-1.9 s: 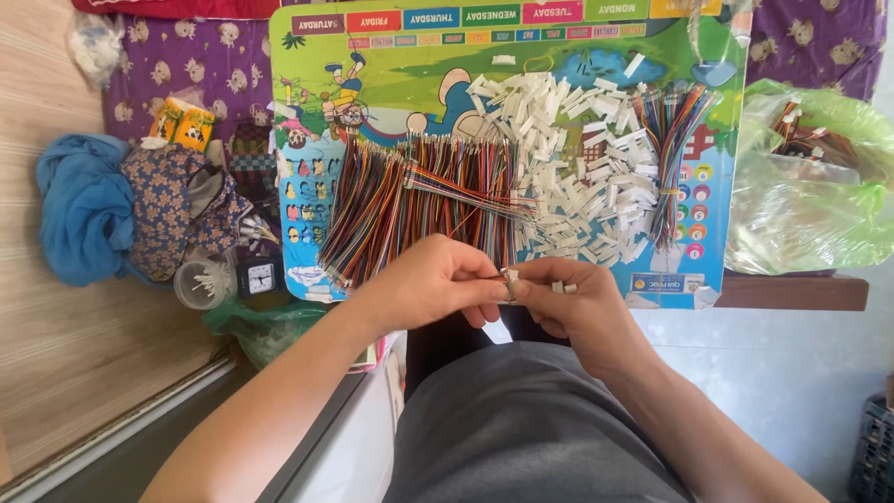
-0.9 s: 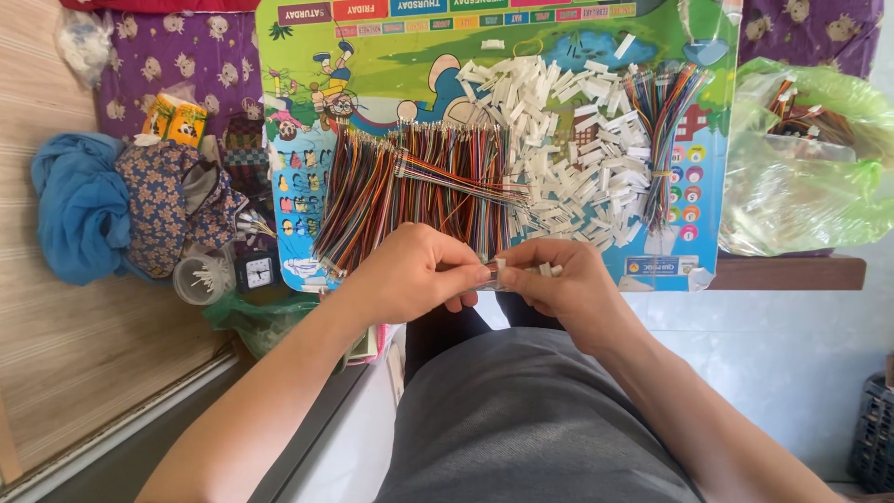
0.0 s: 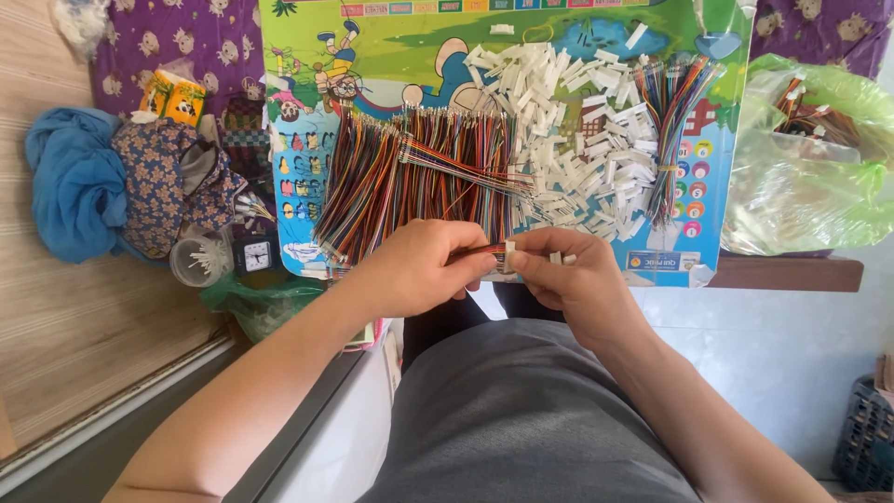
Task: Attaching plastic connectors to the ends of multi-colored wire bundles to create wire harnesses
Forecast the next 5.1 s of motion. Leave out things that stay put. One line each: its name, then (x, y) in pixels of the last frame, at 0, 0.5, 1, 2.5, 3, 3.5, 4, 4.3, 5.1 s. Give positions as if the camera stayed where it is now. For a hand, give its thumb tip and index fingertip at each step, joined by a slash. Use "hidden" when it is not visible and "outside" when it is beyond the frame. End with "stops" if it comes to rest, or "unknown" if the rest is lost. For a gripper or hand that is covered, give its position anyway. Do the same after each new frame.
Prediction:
multi-colored wire bundle: (475, 256) (449, 250) (392, 230) (322, 106) stops
multi-colored wire bundle: (465, 170) (465, 170) (465, 170) (451, 166) (400, 62) (493, 161) (458, 188) (463, 210) (482, 287)
handful of white plastic connectors: (562, 258) (555, 259) (562, 252) (482, 244) (492, 245) hidden hidden hidden hidden
white plastic connector: (508, 254) (507, 249) (514, 238) (348, 50) stops
left hand: (486, 263)/(481, 280) (484, 241)/(485, 233) (494, 246)/(488, 250) (425, 170)/(418, 152) (393, 122)/(401, 131) (487, 206)/(490, 218) (479, 186)/(492, 194) (473, 154)/(491, 168) (534, 241)/(535, 249)
right hand: (512, 260)/(508, 249) (509, 254)/(506, 247) (519, 244)/(513, 241) (462, 208)/(456, 197) (467, 204)/(461, 204) (486, 229)/(489, 250) (497, 272)/(498, 293) (502, 284)/(502, 305) (506, 204)/(500, 219)

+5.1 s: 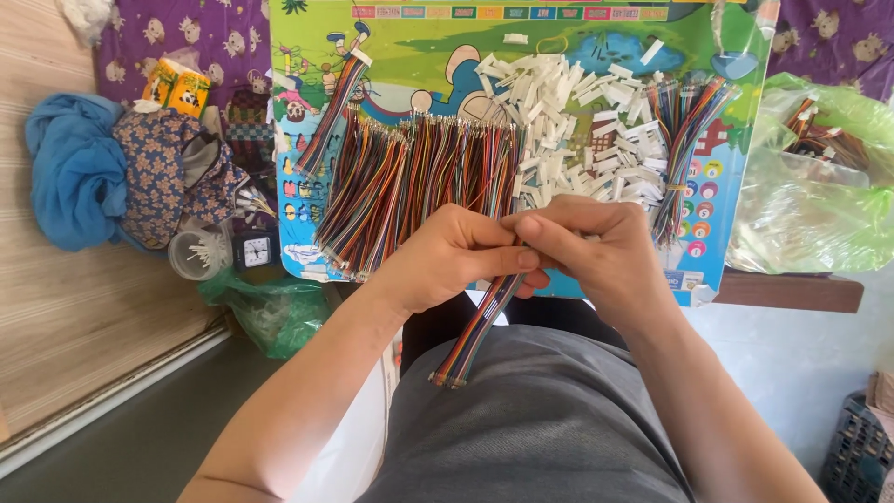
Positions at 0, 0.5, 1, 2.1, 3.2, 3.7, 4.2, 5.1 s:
multi-colored wire bundle: (486, 310) (476, 317) (475, 298) (443, 333) (454, 289) (457, 282) (450, 288) (437, 290)
left hand: (539, 262)/(541, 271) (537, 258)/(541, 267) (530, 246)/(530, 263) (536, 254)/(538, 261) (517, 270)/(521, 272) (521, 261)/(525, 266) (514, 273)/(518, 277) (503, 288)/(501, 292)
right hand: (514, 225)/(506, 238) (511, 218)/(525, 264) (549, 220)/(535, 255) (539, 214)/(532, 228) (528, 256)/(510, 241) (528, 246)/(524, 248) (523, 248)/(517, 246) (530, 279)/(523, 256)

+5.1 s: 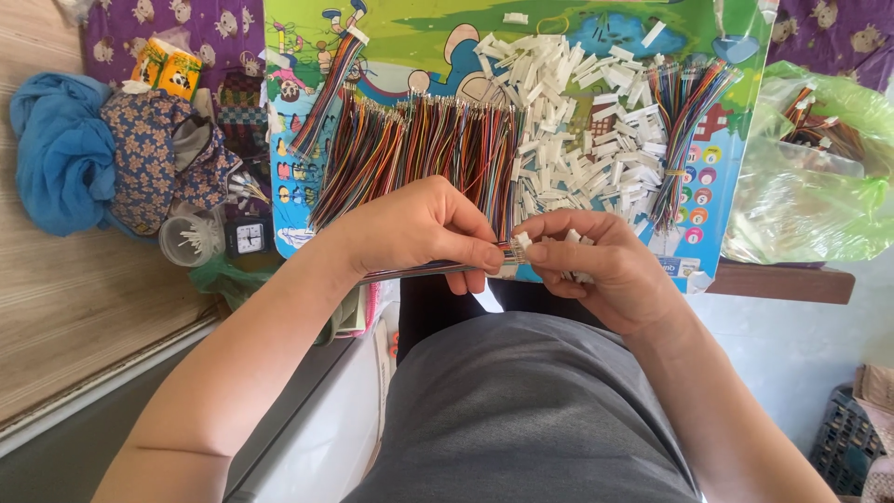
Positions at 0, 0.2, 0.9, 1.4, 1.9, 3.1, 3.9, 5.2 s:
multi-colored wire bundle: (436, 267) (436, 269) (437, 262) (480, 255) (474, 254) (473, 234) (477, 254) (407, 198)
handful of white plastic connectors: (576, 254) (577, 256) (555, 255) (552, 255) (547, 257) (548, 248) (556, 247) (558, 257)
white plastic connector: (524, 243) (521, 244) (505, 254) (503, 254) (503, 254) (503, 241) (510, 251) (517, 229)
left hand: (503, 266)/(501, 270) (501, 265)/(501, 273) (501, 267)/(498, 274) (489, 254)/(483, 284) (487, 254)/(478, 279) (487, 253)/(483, 276) (495, 231)/(472, 245) (496, 230)/(485, 245)
right hand: (531, 259)/(524, 236) (531, 258)/(521, 237) (504, 265)/(508, 249) (505, 262)/(507, 247) (504, 261)/(504, 248) (502, 248)/(502, 237) (513, 262)/(509, 248) (521, 236)/(517, 235)

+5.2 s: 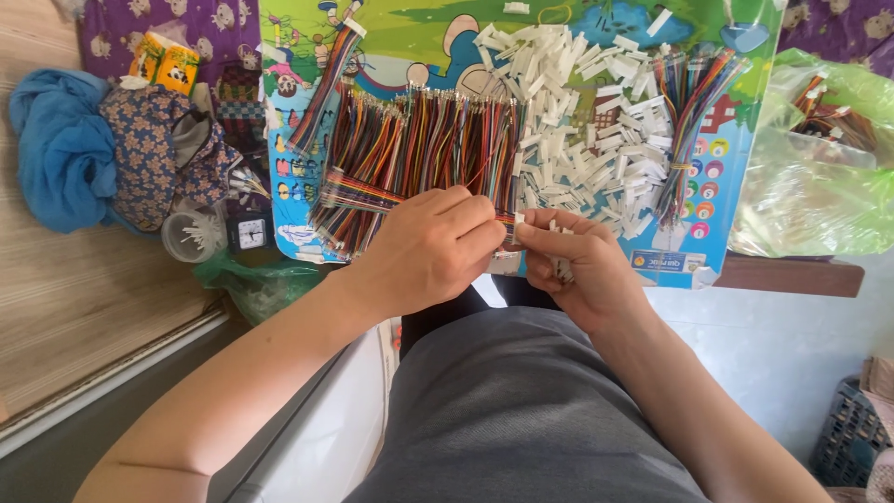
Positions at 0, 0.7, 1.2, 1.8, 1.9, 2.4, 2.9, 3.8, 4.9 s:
multi-colored wire bundle: (398, 207) (372, 198) (282, 86) stops
multi-colored wire bundle: hidden hidden hidden (363, 183) (368, 187) (469, 265) (614, 370) (510, 188) (520, 280)
multi-colored wire bundle: hidden hidden hidden hidden hidden (420, 159) (499, 243) (495, 178) (495, 178)
handful of white plastic connectors: (560, 254) (549, 252) (563, 246) (483, 266) (469, 279) (532, 323) (599, 321) (572, 270) (616, 257)
white plastic connector: (518, 225) (508, 226) (316, 29) stops
left hand: (496, 229)/(485, 244) (489, 226)/(474, 238) (345, 117)/(341, 117) (349, 214)/(337, 222) (363, 211)/(353, 235) (415, 193)/(434, 194) (436, 186)/(446, 181) (533, 248)/(543, 234) (565, 257)/(567, 268)
right hand: (522, 233)/(518, 232) (512, 230)/(510, 231) (555, 207)/(530, 206) (454, 231)/(438, 249) (436, 243)/(419, 266) (491, 303)/(502, 331) (572, 329)/(571, 354) (526, 276)/(528, 287) (576, 203)/(559, 239)

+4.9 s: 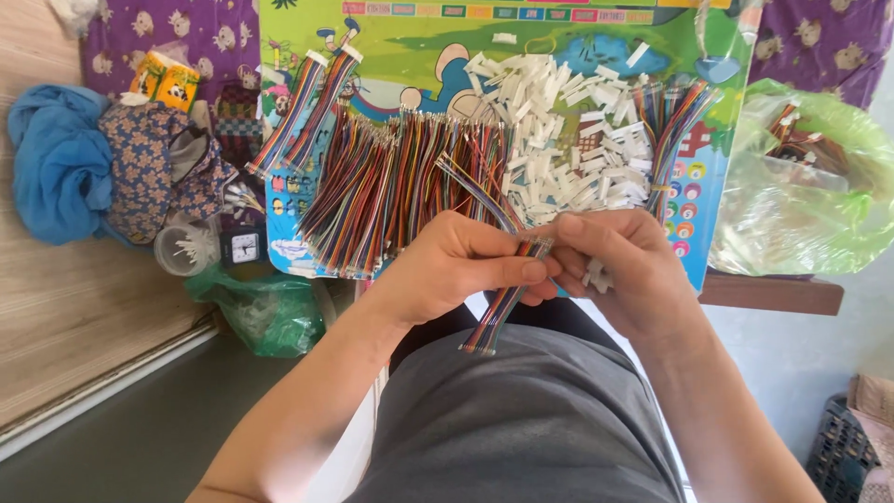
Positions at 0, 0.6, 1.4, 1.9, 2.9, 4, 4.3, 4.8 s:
multi-colored wire bundle: (506, 296) (495, 305) (476, 273) (472, 261) (428, 294) (471, 279) (472, 280) (467, 263)
handful of white plastic connectors: (596, 275) (578, 275) (559, 274) (574, 267) (582, 272) (568, 271) stops
white plastic connector: hidden hidden (522, 244) (528, 275) (520, 278) (510, 278) (513, 282) (508, 260)
left hand: (549, 275)/(550, 285) (550, 275)/(550, 279) (522, 286)/(526, 287) (517, 274)/(520, 280) (502, 297)/(502, 303) (496, 292)/(485, 305) (496, 293)/(486, 308) (499, 269)/(499, 293)
right hand: (559, 223)/(543, 258) (523, 229)/(524, 242) (533, 240)/(516, 227) (524, 277)/(516, 254) (530, 285)/(522, 266) (519, 284)/(512, 269) (514, 286)/(510, 275) (510, 265)/(512, 255)

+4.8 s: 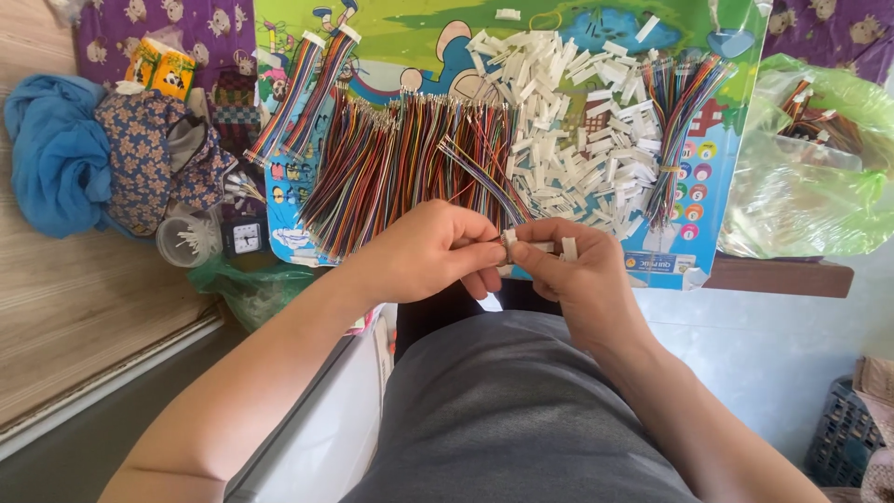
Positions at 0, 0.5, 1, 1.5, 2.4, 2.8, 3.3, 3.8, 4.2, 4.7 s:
multi-colored wire bundle: (468, 249) (477, 257) (470, 264) (447, 253) (453, 244) (297, 106) (295, 80) stops
multi-colored wire bundle: (486, 182) (486, 182) (486, 182) (486, 182) (486, 182) (486, 182) (487, 183) (518, 152) (496, 162) (470, 143)
handful of white plastic connectors: (567, 250) (556, 261) (540, 269) (552, 257) (546, 251) hidden hidden hidden (540, 257) (535, 252)
white plastic connector: (510, 245) (500, 259) (488, 264) (493, 253) (488, 242) (309, 19) (305, 6) stops
left hand: (501, 255)/(501, 279) (488, 265)/(482, 294) (476, 267)/(468, 296) (475, 251)/(465, 268) (481, 250)/(470, 263) (304, 50)/(298, 36) (497, 207)/(500, 212) (521, 180)/(533, 186) (526, 175)/(524, 185) (510, 163)/(489, 191)
right hand: (512, 250)/(514, 240) (502, 262)/(503, 254) (487, 266)/(488, 257) (493, 257)/(496, 245) (491, 249)/(493, 240) (541, 223)/(544, 214) (517, 221)/(528, 220) (516, 213)/(518, 220) (520, 198)/(497, 222) (517, 211)/(505, 240)

